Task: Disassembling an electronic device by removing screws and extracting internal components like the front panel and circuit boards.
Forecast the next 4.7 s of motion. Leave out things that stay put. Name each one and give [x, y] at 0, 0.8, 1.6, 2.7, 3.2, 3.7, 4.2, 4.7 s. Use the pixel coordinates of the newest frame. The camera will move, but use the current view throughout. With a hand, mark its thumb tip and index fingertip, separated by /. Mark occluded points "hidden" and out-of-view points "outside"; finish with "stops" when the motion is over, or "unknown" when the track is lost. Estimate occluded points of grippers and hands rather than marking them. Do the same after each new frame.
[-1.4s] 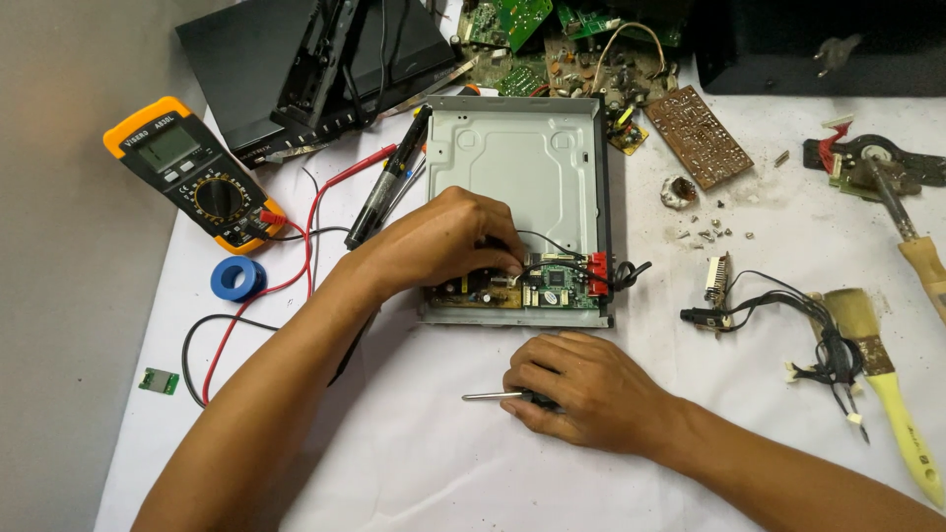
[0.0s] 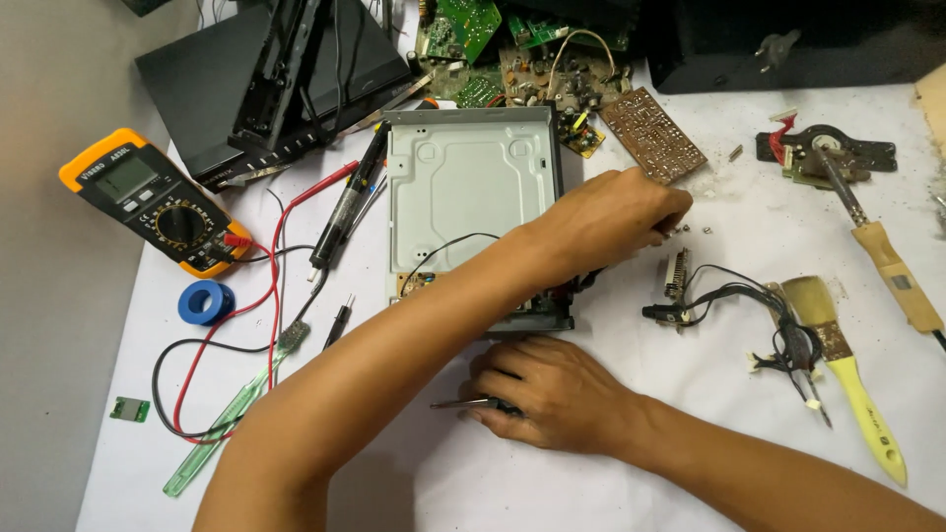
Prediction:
black-handled screwdriver: [492, 403] [512, 316] [414, 273] hidden hidden hidden hidden hidden
left hand: [649, 237]/[644, 226] [377, 275]/[389, 272] [380, 282]/[376, 266] [357, 296]/[373, 272] [361, 308]/[378, 294] [383, 314]/[367, 300] [380, 320]/[357, 277] [387, 324]/[362, 270]
right hand: [471, 408]/[478, 392] [489, 335]/[499, 302] [396, 282]/[411, 262] [374, 305]/[361, 308] [372, 311]/[366, 298] [359, 307]/[369, 293] [375, 328]/[349, 304] [366, 313]/[371, 302]

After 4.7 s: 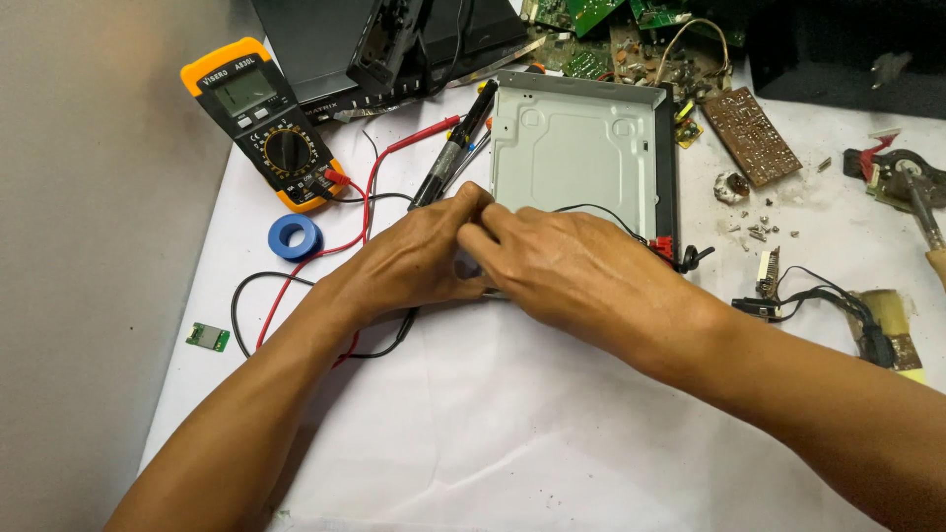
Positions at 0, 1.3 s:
right hand: [493, 267]/[504, 255] [538, 265]/[552, 236]

